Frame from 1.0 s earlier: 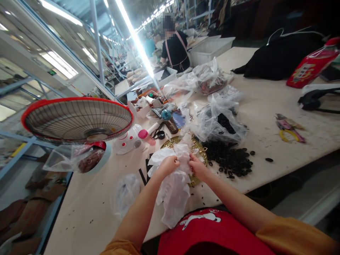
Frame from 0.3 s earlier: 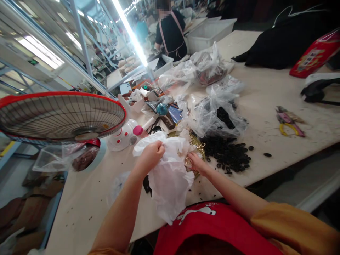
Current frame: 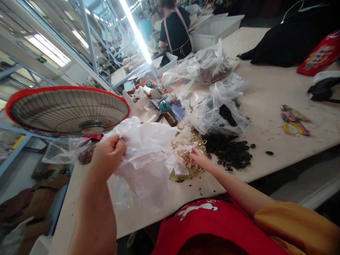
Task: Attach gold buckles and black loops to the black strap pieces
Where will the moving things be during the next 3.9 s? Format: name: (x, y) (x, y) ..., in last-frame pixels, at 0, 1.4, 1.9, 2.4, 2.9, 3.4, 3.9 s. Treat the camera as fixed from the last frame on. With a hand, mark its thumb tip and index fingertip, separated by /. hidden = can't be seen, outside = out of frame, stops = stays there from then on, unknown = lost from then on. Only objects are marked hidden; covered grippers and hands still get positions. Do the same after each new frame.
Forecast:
large white tissue wrapping: (146, 156) (166, 185) (160, 170) (131, 141) (135, 167) (129, 162) (125, 160)
left hand: (121, 144)/(121, 152) (175, 159)/(172, 164) (165, 150)/(165, 156) (123, 137)/(124, 141) (138, 167)/(137, 169) (143, 158)/(142, 159) (141, 154)/(140, 155)
right hand: (190, 154)/(189, 150) (183, 167)/(187, 166) (187, 156)/(185, 156) unknown

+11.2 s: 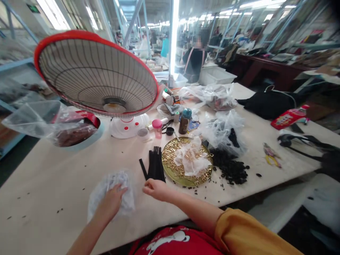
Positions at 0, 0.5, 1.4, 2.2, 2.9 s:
small white tissue pieces: (191, 157) (193, 158) (199, 150) (206, 147) (209, 154)
clear plastic bag for scraps: (112, 195) (123, 188) stops
left hand: (119, 195)/(126, 188) (186, 157)/(179, 150) (194, 136)/(193, 135) (193, 143)/(192, 144) (203, 146)/(201, 144)
right hand: (147, 190)/(148, 189) (208, 156)/(205, 153) (200, 139)/(199, 138) (215, 126)/(214, 129) (212, 145)/(207, 140)

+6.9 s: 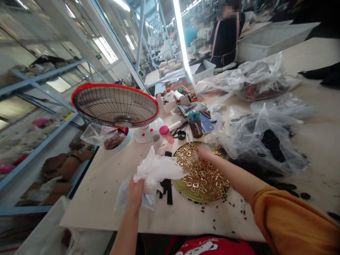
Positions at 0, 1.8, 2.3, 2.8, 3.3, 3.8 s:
small white tissue pieces: (157, 170) (151, 201) (112, 204) (134, 203) (123, 198) (116, 206)
clear plastic bag for scraps: (127, 196) (127, 196) (127, 196) (127, 196) (116, 199) (112, 207)
left hand: (143, 177)/(142, 172) (146, 202)/(153, 195) (105, 205)/(110, 199) (129, 200)/(133, 192) (128, 206)/(134, 199) (112, 217)/(119, 207)

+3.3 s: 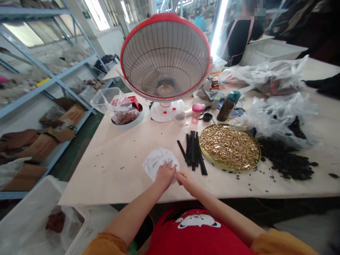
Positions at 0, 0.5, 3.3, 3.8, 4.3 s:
clear plastic bag for scraps: (159, 164) (168, 168) hidden outside outside
right hand: (177, 176)/(180, 181) (179, 181)/(182, 189) unknown

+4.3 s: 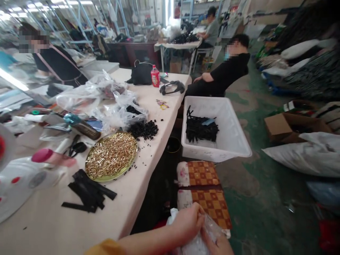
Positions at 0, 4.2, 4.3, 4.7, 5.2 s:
right hand: (203, 230)/(199, 220) (155, 129)/(154, 123) (156, 129)/(154, 123) (157, 134)/(153, 126) (150, 156)/(144, 151)

